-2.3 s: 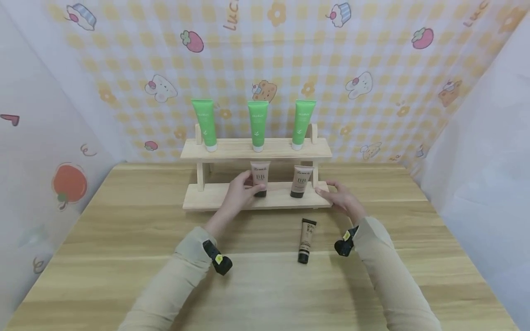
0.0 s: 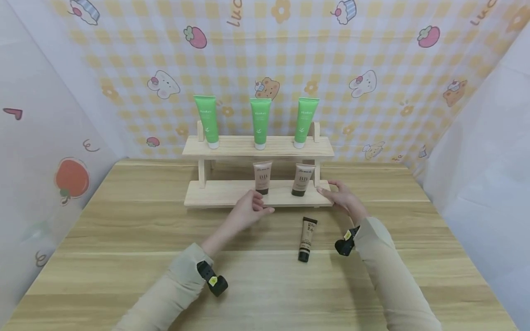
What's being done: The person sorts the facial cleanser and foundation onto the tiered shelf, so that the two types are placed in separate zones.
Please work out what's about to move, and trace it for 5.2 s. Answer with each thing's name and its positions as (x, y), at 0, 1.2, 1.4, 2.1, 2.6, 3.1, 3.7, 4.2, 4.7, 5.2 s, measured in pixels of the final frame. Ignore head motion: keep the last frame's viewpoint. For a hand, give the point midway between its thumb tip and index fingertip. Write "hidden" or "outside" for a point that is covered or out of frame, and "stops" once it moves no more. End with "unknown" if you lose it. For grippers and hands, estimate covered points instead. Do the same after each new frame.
slim tan foundation tube with black ends: (307, 239) (307, 239) (307, 239) (308, 239) (304, 234) (286, 219) (251, 205) (233, 193) (226, 186) (219, 179)
left hand: (263, 204) (302, 232) (304, 239) (306, 244) (302, 238) (284, 221) (248, 206) (228, 194) (221, 186) (214, 180)

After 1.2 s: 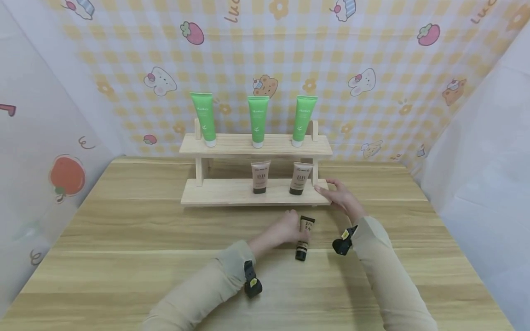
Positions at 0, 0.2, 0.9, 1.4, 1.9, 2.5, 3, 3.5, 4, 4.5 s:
slim tan foundation tube with black ends: (304, 238) (304, 238) (305, 238) (301, 233) (284, 218) (249, 204) (231, 191) (224, 184) (217, 177) (211, 175)
left hand: (300, 231) (302, 238) (304, 243) (300, 237) (281, 220) (245, 205) (225, 192) (218, 185) (211, 178) (205, 176)

